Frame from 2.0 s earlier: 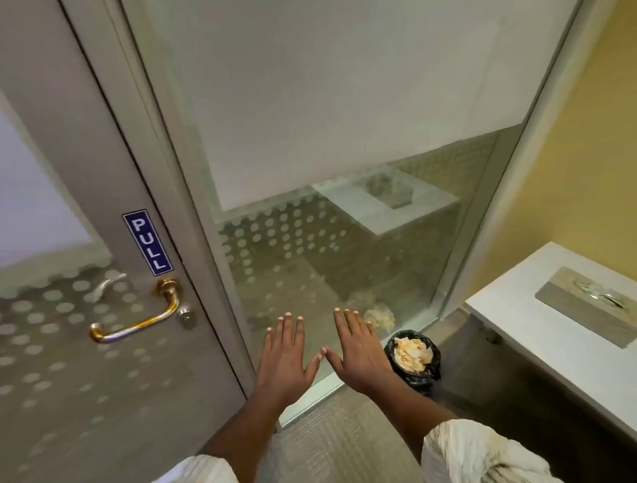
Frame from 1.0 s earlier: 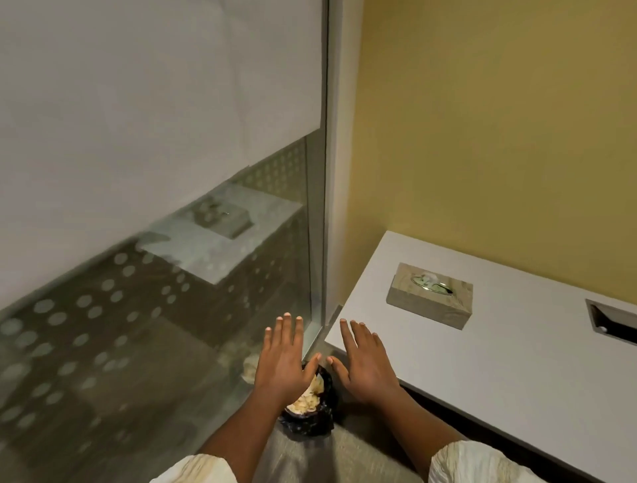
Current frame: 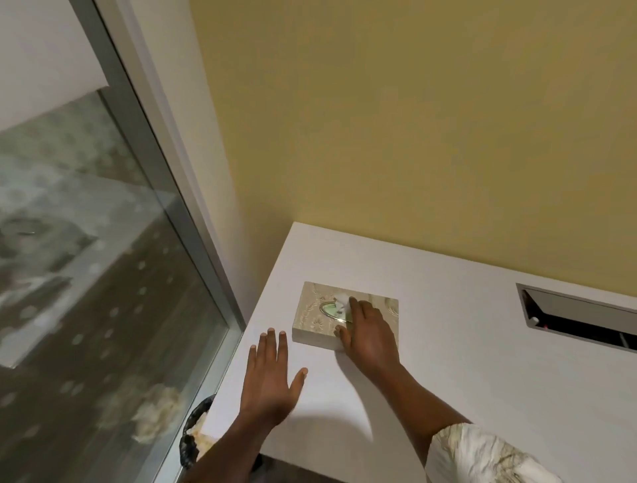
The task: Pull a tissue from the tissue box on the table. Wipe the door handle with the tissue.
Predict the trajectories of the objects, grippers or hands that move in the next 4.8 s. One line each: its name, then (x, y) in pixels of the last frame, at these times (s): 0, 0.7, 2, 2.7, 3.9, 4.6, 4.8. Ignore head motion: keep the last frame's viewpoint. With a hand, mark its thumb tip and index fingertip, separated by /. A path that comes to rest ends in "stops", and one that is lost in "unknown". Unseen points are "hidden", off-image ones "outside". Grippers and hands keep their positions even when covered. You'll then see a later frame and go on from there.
white tissue: (341, 302) (339, 297) (286, 338) (188, 396) outside hidden hidden
left hand: (306, 363)/(280, 328) (306, 375)/(285, 348) (286, 305)/(290, 318) (162, 389)/(170, 372) unknown
right hand: (339, 327)/(353, 301) (343, 285)/(341, 290) (289, 314)/(290, 320) (196, 344)/(191, 353) unknown

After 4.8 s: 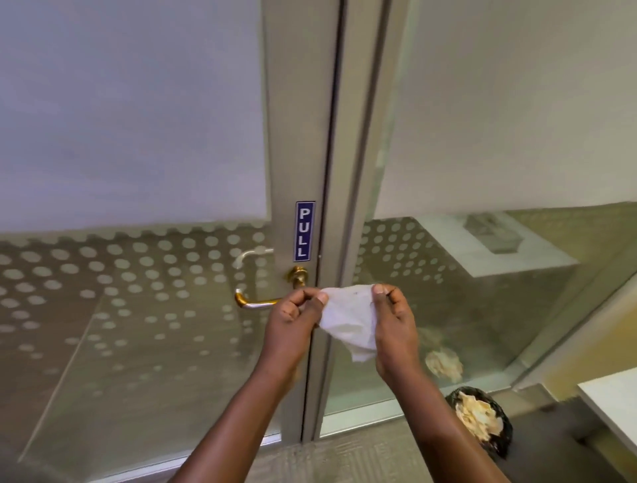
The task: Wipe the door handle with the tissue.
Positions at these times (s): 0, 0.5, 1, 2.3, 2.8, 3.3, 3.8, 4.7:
white tissue: (349, 318) (284, 318) (295, 329) (271, 298) (271, 301) (263, 301) (248, 301) (250, 305)
left hand: (321, 297)/(329, 299) (248, 304)/(253, 309) (269, 333)/(255, 343) (219, 277)/(227, 274) (217, 289)/(224, 287) (209, 279)/(213, 272) (231, 222)/(237, 180) (233, 223)/(238, 181)
right hand: (375, 288)/(368, 296) (313, 276)/(309, 286) (315, 266)/(311, 279) (315, 293)/(309, 275) (310, 298)/(307, 282) (295, 285)/(295, 273) (245, 309)/(259, 304) (253, 312)/(264, 305)

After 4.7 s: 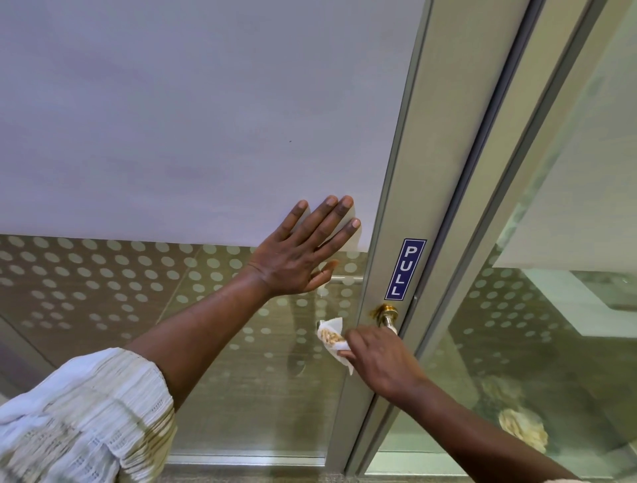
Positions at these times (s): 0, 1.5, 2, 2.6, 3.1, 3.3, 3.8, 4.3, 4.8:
white tissue: (335, 341) (328, 344) (353, 350) (388, 316) (391, 330) (380, 334) (373, 332) (370, 326) (395, 314)
right hand: (339, 350)/(348, 342) (324, 336)/(344, 346) (365, 355)/(357, 338) (387, 330)/(384, 313) (400, 336)/(390, 328) (394, 339)/(387, 334) (407, 340)/(383, 330) (403, 338)/(375, 328) (398, 321)/(380, 319)

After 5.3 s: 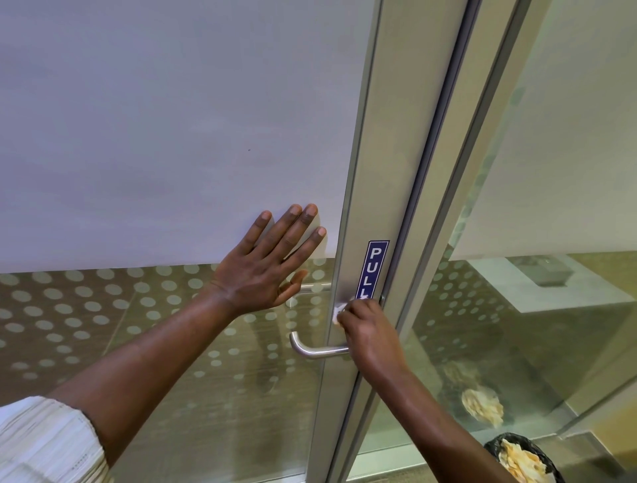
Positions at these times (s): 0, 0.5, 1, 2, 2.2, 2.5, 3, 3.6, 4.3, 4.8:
white tissue: (339, 314) (345, 316) (362, 333) (334, 327) (332, 338) (353, 340) (345, 304) (348, 312) (358, 319) (365, 314)
right hand: (345, 326)/(342, 321) (359, 331)/(348, 315) (368, 337)/(366, 324) (345, 341)/(331, 323) (343, 358)/(338, 339) (366, 338)/(365, 326) (345, 319)/(343, 311) (347, 328)/(349, 320) (364, 316)/(366, 324) (374, 323)/(365, 308)

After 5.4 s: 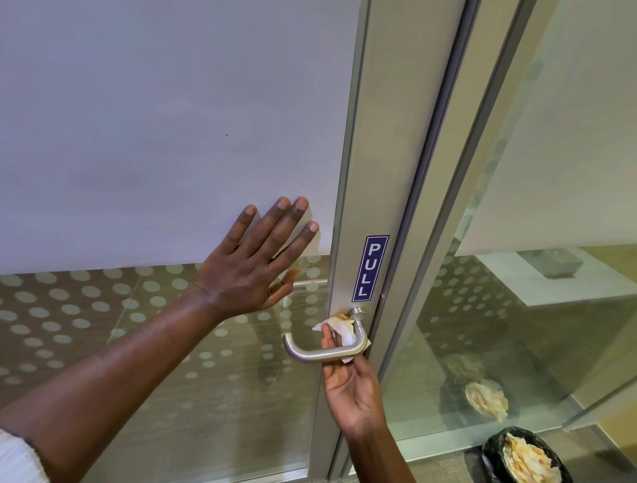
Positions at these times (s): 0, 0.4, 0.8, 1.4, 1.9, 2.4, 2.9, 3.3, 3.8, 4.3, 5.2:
white tissue: (343, 331) (340, 334) (363, 324) (342, 338) (288, 347) (306, 361) (343, 356) (361, 295) (353, 312) (358, 313) (335, 324)
right hand: (342, 350)/(333, 329) (339, 353)/(331, 332) (365, 316)/(365, 311) (347, 350)/(342, 341) (292, 359)/(283, 343) (316, 368)/(310, 352) (357, 362)/(343, 340) (371, 306)/(372, 295) (361, 326)/(353, 306) (368, 323)/(359, 308) (353, 337)/(338, 322)

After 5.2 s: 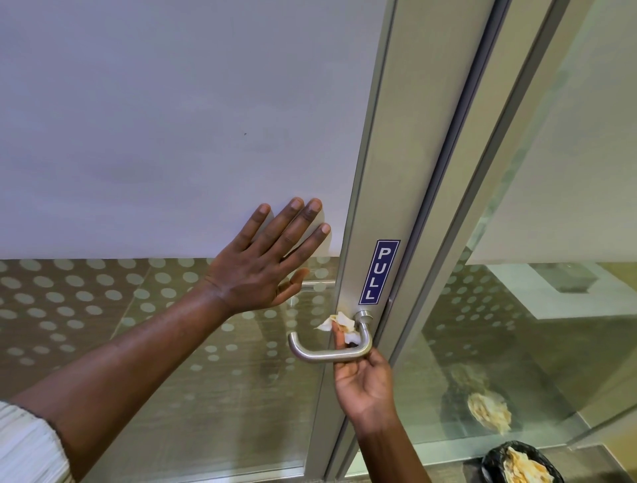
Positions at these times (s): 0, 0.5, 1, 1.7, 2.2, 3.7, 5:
white tissue: (340, 327) (351, 337) (369, 349) (353, 356) (321, 360) (350, 341) (361, 335)
left hand: (302, 258)/(316, 215) (302, 257)/(316, 215) (301, 257)/(315, 214) (301, 256)/(316, 214) (301, 257)/(316, 215) (301, 256)/(317, 215) (312, 289)/(329, 245)
right hand: (358, 340)/(343, 325) (365, 341)/(360, 332) (378, 344)/(374, 337) (374, 353)/(359, 344) (368, 357)/(326, 357) (329, 389)/(346, 345) (380, 343)/(370, 331)

